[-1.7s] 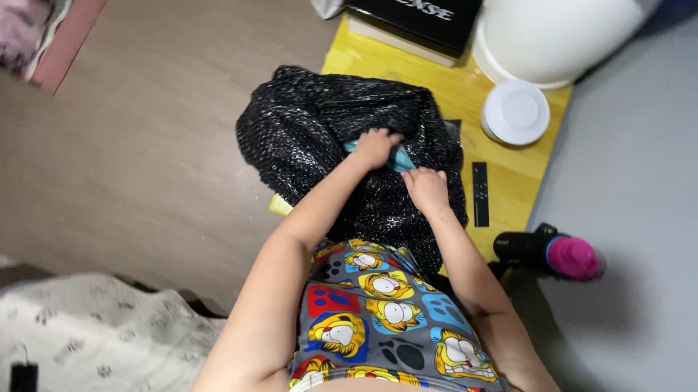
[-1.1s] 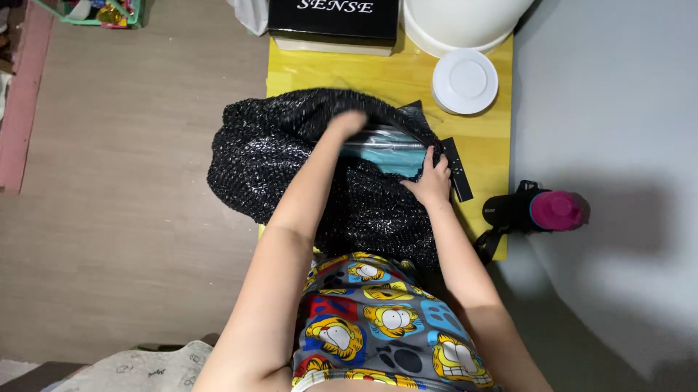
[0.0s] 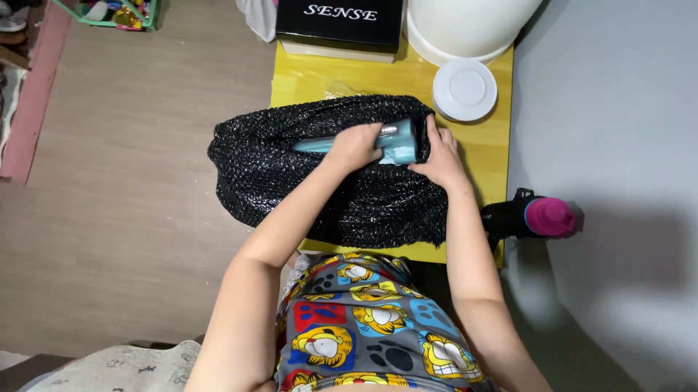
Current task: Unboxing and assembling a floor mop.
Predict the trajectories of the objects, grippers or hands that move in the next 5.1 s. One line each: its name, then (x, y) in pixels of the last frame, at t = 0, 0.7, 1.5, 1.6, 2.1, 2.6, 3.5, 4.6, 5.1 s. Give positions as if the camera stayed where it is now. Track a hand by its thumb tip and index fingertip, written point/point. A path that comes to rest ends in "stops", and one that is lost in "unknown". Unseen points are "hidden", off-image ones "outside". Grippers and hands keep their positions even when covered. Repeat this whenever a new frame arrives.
black bubble wrap bag: (327, 174) (320, 189) (314, 198) (312, 195) (311, 182) (330, 194) (329, 181) stops
teal flat mop head: (360, 145) (273, 125) (368, 146) (377, 141) (388, 120) (394, 131) (371, 140) (220, 132) (208, 139)
steel pole with teal grip: (387, 130) (385, 126) (383, 123) (401, 110) (405, 72) (412, 77) (368, 145) hidden hidden
clear printed plastic sleeve: (360, 145) (255, 135) (354, 154) (361, 149) (368, 126) (373, 139) (319, 161) (202, 145) (187, 155)
left hand: (378, 150)/(378, 133) (299, 123)/(280, 98) (289, 172)/(270, 164) (276, 186)/(256, 175) (266, 189)/(254, 165) (272, 165)/(283, 162) (265, 160)/(296, 157) (259, 200)/(256, 175) (254, 214)/(257, 189)
right hand: (410, 170)/(432, 113) (381, 150)/(403, 99) (370, 148)/(378, 128) (387, 139)/(393, 123) (427, 114)/(428, 98) (439, 124)/(439, 99) (459, 102)/(440, 82) (291, 95)/(298, 74) (263, 122)/(264, 116)

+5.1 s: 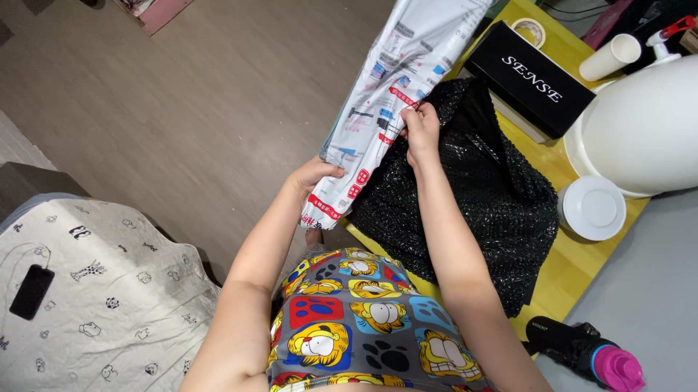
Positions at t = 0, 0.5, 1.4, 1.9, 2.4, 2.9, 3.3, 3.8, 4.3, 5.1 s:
black bubble wrap bag: (458, 196) (441, 194) (455, 208) (467, 213) (455, 203) (448, 211) stops
teal flat mop head: (387, 98) (342, 88) (379, 102) (329, 94) (331, 101) (361, 108) (326, 100) (376, 101) (444, 185) (428, 178)
steel pole with teal grip: hidden hidden hidden hidden hidden hidden hidden hidden (407, 173) (390, 170)
clear printed plastic sleeve: (387, 103) (344, 99) (379, 113) (331, 105) (333, 112) (359, 119) (326, 116) (375, 106) (427, 184) (417, 177)
left hand: (342, 174)/(354, 155) (322, 151)/(316, 118) (354, 176)/(357, 150) (320, 149)/(320, 123) (319, 159)/(318, 135) (333, 169)/(329, 143) (314, 162)/(306, 134) (337, 171)/(333, 128) (379, 184)/(410, 177) (330, 171)/(319, 169)
right hand: (404, 108)/(407, 104) (446, 145)/(443, 146) (377, 153)/(370, 154) (399, 153)/(390, 153) (412, 198)/(418, 177) (356, 230)/(353, 199) (362, 209)/(362, 187) (397, 163)/(410, 146) (492, 194)/(516, 181) (439, 186)/(452, 172)

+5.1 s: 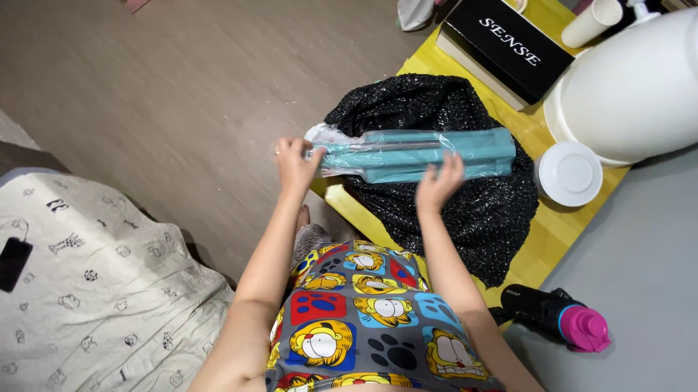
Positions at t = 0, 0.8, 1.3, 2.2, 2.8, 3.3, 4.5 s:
steel pole with teal grip: (382, 147) (382, 148) (378, 150) (372, 149) (372, 149) (372, 151) (353, 139)
left hand: (320, 148)/(308, 145) (333, 141)/(325, 133) (270, 124)/(274, 123) (290, 147)/(288, 143) (314, 163)/(323, 160) (304, 161)/(303, 150) (302, 146)/(300, 138)
right hand: (431, 165)/(445, 151) (344, 170)/(355, 139) (349, 171)/(365, 143) (350, 159)/(369, 133) (374, 154)/(372, 135) (383, 175)/(397, 149) (444, 158)/(465, 141)

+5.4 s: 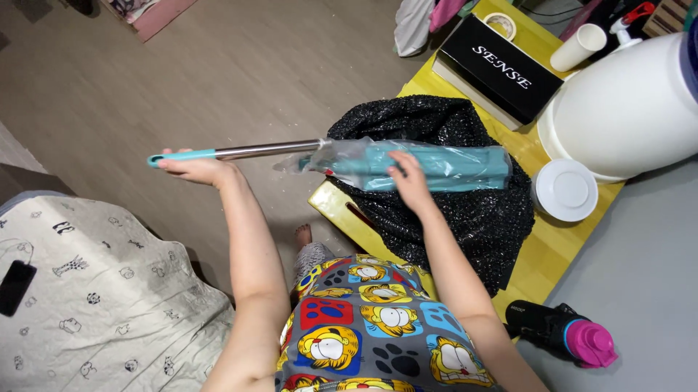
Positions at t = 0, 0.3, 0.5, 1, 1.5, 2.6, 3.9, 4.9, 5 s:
teal flat mop head: (420, 168) (417, 167) (418, 169) (418, 169) (418, 169) (418, 169) (418, 169) (412, 174) (404, 174)
steel pole with teal grip: (234, 152) (208, 146) (283, 145) (382, 132) (403, 141) (432, 133) (438, 146) (432, 145) (432, 145)
clear printed plastic sleeve: (398, 166) (397, 165) (400, 167) (400, 167) (400, 167) (395, 164) (413, 176) (408, 174) (406, 175)
left hand: (159, 164)/(166, 149) (119, 171)/(122, 148) (196, 146)/(213, 133) (304, 123)/(298, 113) (328, 138)/(319, 117) (340, 156)/(339, 144) (308, 157)/(313, 151) (311, 166)/(307, 158) (298, 156)/(294, 151)
right hand: (392, 167)/(392, 153) (380, 174)/(379, 161) (370, 172)/(373, 147) (448, 139)/(440, 130) (470, 153)/(470, 138) (418, 147)/(438, 141) (385, 143)/(385, 127) (399, 161)/(404, 153) (404, 161)/(408, 153)

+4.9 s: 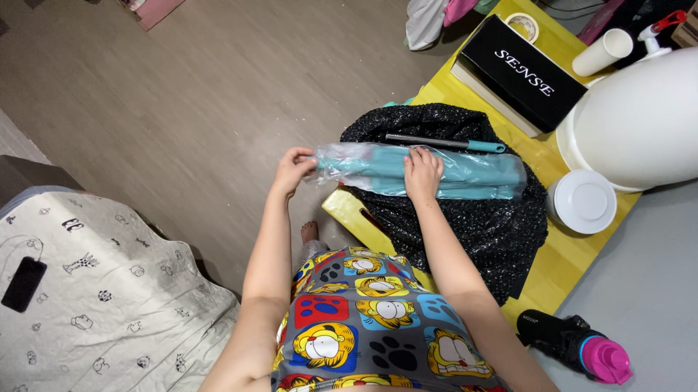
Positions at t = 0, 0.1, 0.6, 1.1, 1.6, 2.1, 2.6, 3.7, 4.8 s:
teal flat mop head: (420, 172) (411, 172) (408, 169) (404, 165) (409, 166) (420, 171) (425, 172) (437, 179) (437, 175)
clear printed plastic sleeve: (414, 171) (412, 171) (412, 169) (410, 169) (423, 169) (434, 179) (426, 179) (433, 186) (438, 184)
left hand: (316, 162)/(311, 153) (303, 151)/(298, 146) (306, 145)/(302, 150) (325, 136)/(348, 141) (308, 138)/(349, 141) (317, 124)/(358, 136) (357, 146)/(368, 144) (350, 171)/(366, 153) (364, 135)/(373, 144)
right hand: (406, 157)/(410, 149) (410, 157)/(415, 149) (481, 172)/(501, 169) (501, 176)/(501, 176) (537, 180)/(532, 179) (557, 211)/(557, 211) (508, 212)/(516, 208) (533, 209)/(532, 209) (514, 224)/(516, 218)

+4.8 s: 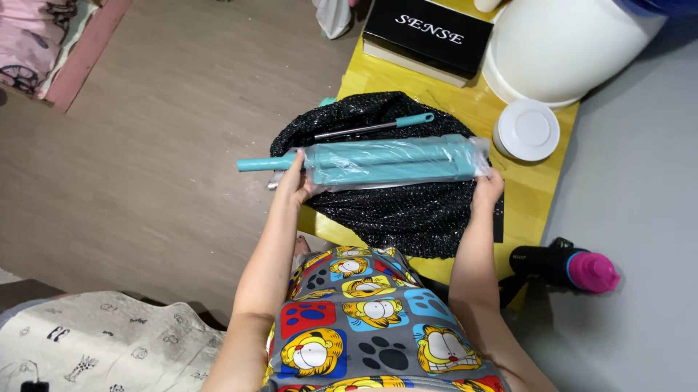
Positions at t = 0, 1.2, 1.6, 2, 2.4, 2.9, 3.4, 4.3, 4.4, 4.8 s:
teal flat mop head: (369, 162) (280, 160) (242, 178) (241, 181) (233, 182) (239, 148) (292, 131) (318, 133) stops
clear printed plastic sleeve: (393, 163) (403, 157) (404, 157) (414, 157) (425, 161) (420, 161) (409, 166) stops
left hand: (302, 148)/(315, 152) (198, 160)/(216, 160) (151, 191)/(174, 185) (148, 191)/(169, 183) (136, 187)/(159, 180) (145, 191)/(169, 178) (184, 153)/(211, 138) (227, 138)/(223, 125) (229, 138)/(226, 126) (234, 138)/(218, 126)
right hand: (479, 172)/(479, 165) (448, 151)/(453, 156) (440, 138)/(443, 132) (384, 152)/(385, 149) (388, 156)/(394, 157) (403, 142)/(407, 139) (410, 120)/(401, 109) (437, 115)/(422, 105) (434, 117)/(419, 106) (436, 113)/(426, 105)

